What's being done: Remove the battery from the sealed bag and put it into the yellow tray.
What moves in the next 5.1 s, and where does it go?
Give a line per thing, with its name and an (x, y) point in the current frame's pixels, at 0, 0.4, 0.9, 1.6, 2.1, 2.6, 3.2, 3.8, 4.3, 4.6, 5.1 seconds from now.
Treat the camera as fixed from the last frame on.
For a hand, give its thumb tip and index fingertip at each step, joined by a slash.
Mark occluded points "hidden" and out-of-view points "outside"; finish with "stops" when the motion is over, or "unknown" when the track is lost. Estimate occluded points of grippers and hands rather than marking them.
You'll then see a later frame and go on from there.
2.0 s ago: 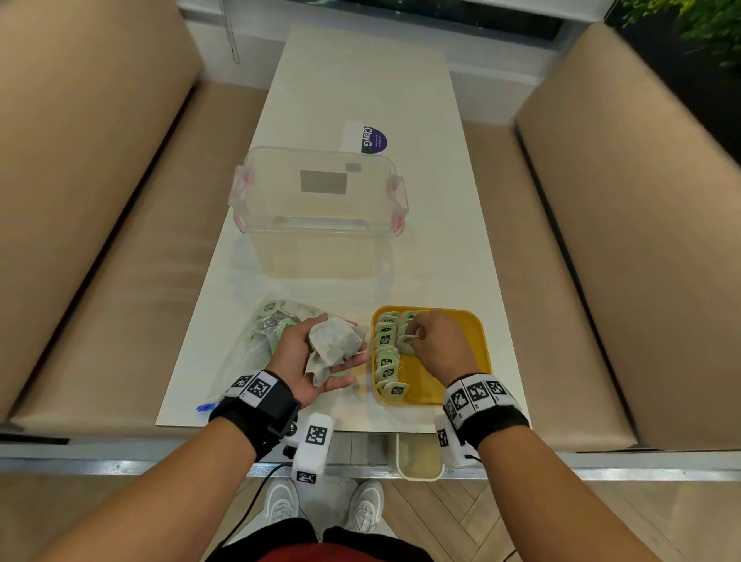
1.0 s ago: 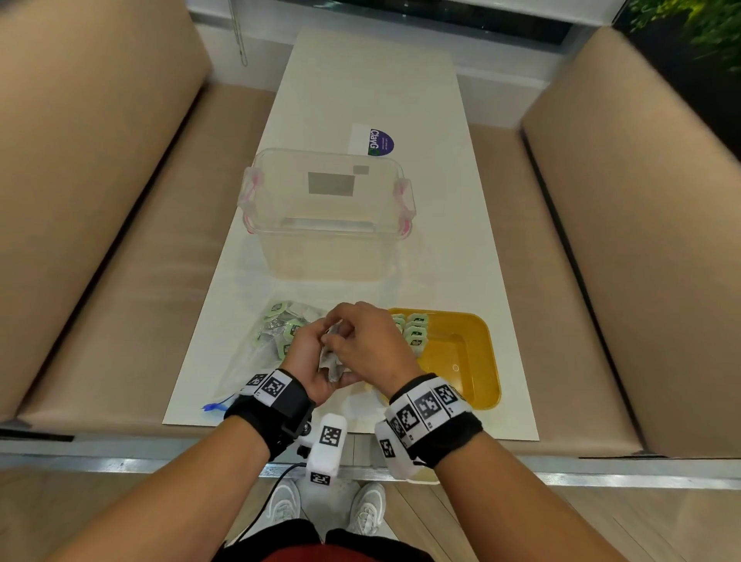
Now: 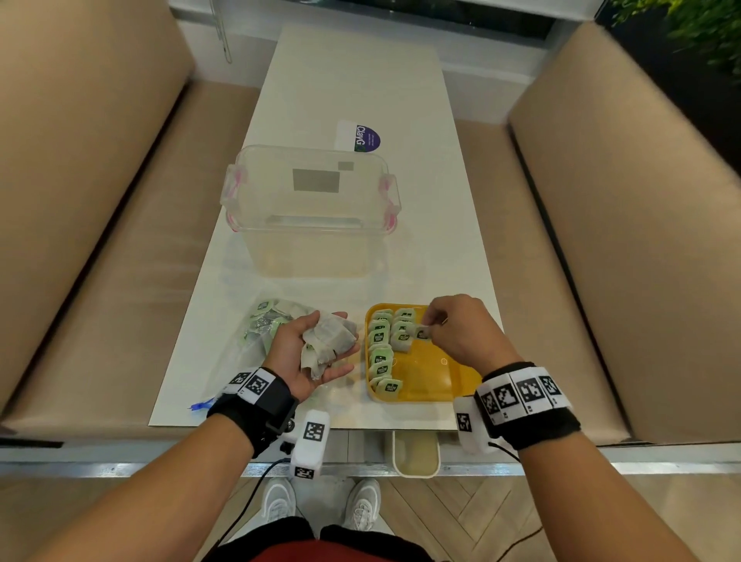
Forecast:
white-green battery packet: (423, 333) (404, 346) (402, 345) hidden hidden (402, 343) (402, 343) (402, 343) hidden hidden hidden
white-green battery packet: hidden hidden hidden hidden (335, 327) (393, 326) (426, 337) (407, 350) stops
right hand: (432, 326)/(423, 325) (419, 343)/(408, 344) (421, 343)/(407, 338) (339, 338)/(328, 318) (351, 333)/(333, 315) (408, 314)/(392, 311) (436, 325)/(427, 325) (425, 347)/(410, 344) (418, 348)/(408, 346) (421, 348)/(407, 343) (418, 330)/(409, 324)

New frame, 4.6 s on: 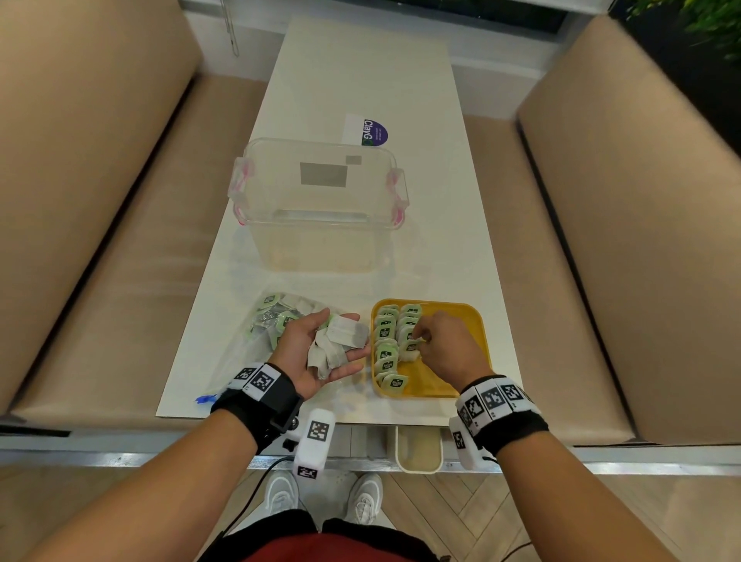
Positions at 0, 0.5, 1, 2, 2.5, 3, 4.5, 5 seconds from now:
white-green battery packet: hidden hidden (351, 323) (434, 315) (440, 322) (417, 355) hidden hidden
right hand: (427, 344)/(413, 339) (425, 326)/(415, 319) (350, 330)/(343, 305) (453, 309)/(433, 302) (455, 317)/(443, 315) (437, 348)/(421, 349) (363, 330)/(354, 317) (350, 329)/(347, 329)

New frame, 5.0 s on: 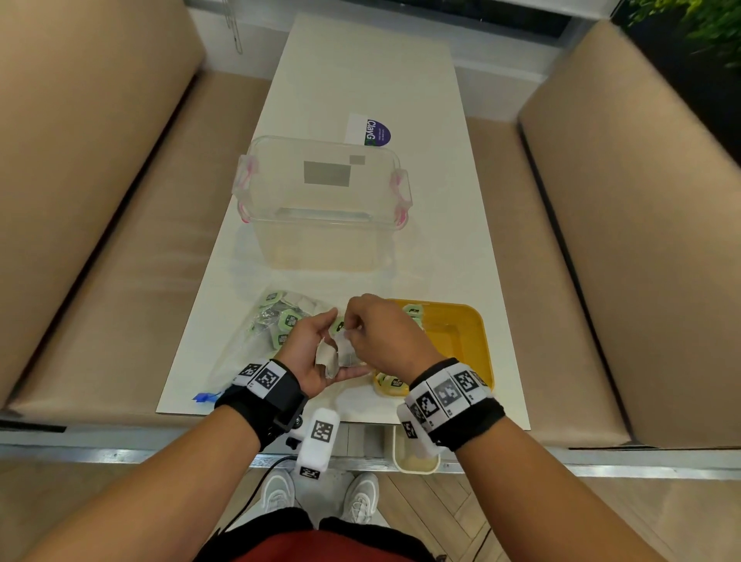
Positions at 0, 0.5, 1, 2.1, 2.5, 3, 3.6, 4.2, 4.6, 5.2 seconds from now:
white-green battery packet: (340, 328) (434, 331) (436, 364) (416, 367) (413, 367) (413, 367) (413, 367) (413, 367) hidden hidden
white-green battery packet: hidden (339, 334) (340, 338) (340, 338) (341, 337) (350, 336) (389, 320) (425, 357) (419, 377) (415, 374)
left hand: (337, 316)/(363, 329) (331, 313)/(360, 325) (332, 317)/(362, 330) (332, 317)/(362, 331) (331, 316)/(361, 330) (342, 316)/(369, 336) (329, 314)/(363, 334) (329, 323)/(357, 340) (327, 326)/(354, 342) (324, 327)/(352, 344)
right hand: (353, 328)/(349, 329) (452, 326)/(434, 321) (445, 354)/(441, 356) (431, 370)/(430, 361) (435, 362)/(435, 355) (349, 334)/(337, 309) (396, 318)/(396, 316) (436, 348)/(428, 349) (434, 376)/(424, 376) (420, 373)/(421, 371)

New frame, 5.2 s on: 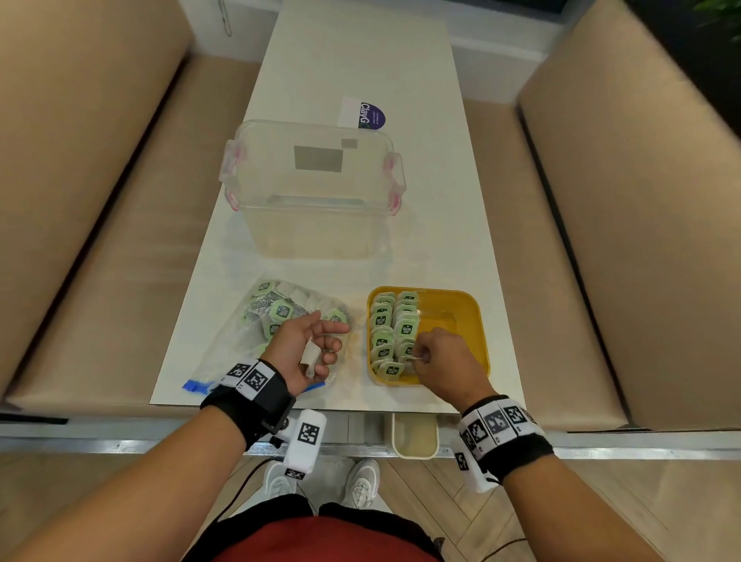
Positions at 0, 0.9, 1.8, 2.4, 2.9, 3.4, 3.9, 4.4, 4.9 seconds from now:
white-green battery packet: (311, 356) (325, 346) (375, 323) (441, 342) (414, 372) (413, 365) stops
left hand: (318, 316)/(346, 332) (325, 301)/(358, 319) (373, 332)/(375, 327) (354, 340)/(355, 340) (371, 347)/(363, 349) (369, 348)/(363, 351) (369, 349)/(363, 352) (368, 349)/(360, 353) (389, 351)/(382, 350)
right hand: (415, 360)/(417, 358) (381, 353)/(393, 342) (384, 320)/(382, 318) (438, 338)/(449, 340) (426, 371)/(422, 369) (420, 370)/(429, 353) (411, 378)/(420, 371) (410, 363)/(413, 357) (415, 365)/(423, 352)

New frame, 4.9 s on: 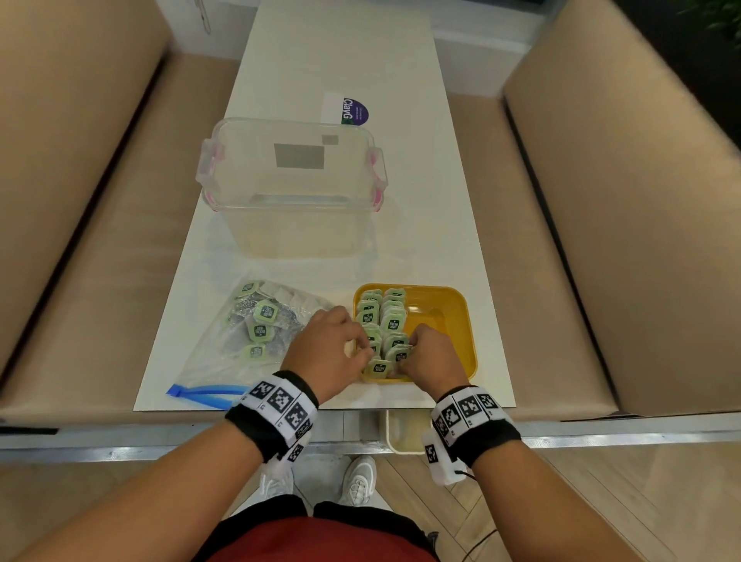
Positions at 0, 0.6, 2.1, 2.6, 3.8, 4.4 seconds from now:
left hand: (374, 348)/(367, 348) (378, 360)/(365, 353) (373, 348)/(371, 336) (375, 369)/(379, 370) (353, 345)/(357, 334) (355, 339)/(362, 329)
right hand: (402, 361)/(410, 348) (402, 363)/(409, 347) (411, 347)/(404, 330) (408, 347)/(395, 343) (388, 360)/(384, 366) (379, 352)/(377, 352)

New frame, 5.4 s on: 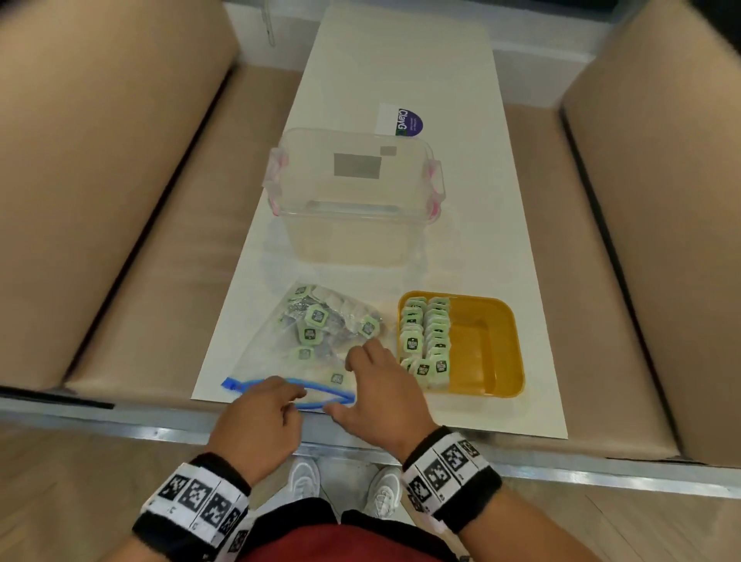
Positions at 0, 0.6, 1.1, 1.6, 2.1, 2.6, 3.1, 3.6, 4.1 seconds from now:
clear zip bag with blue seal: (304, 344) (300, 328) (308, 321) (314, 317) (312, 320) (305, 331) (300, 344) (300, 330) (302, 324)
bunch of white-green battery packets: (318, 321) (318, 321) (324, 313) (330, 305) (332, 313) (317, 316) (308, 345) (297, 353) (304, 356)
left hand: (289, 407)/(305, 400) (300, 387)/(302, 383) (345, 310)/(344, 279) (336, 340)/(342, 315) (326, 312)/(334, 295) (336, 337)/(333, 333) (337, 322)/(340, 320) (302, 317)/(306, 311) (308, 323)/(317, 318)
right hand: (330, 407)/(351, 372) (324, 363)/(319, 362) (322, 361)/(317, 361) (332, 362)/(327, 360) (319, 369)/(322, 359) (357, 369)/(346, 328) (344, 340)/(333, 338) (367, 326)/(358, 324) (368, 317)/(366, 298)

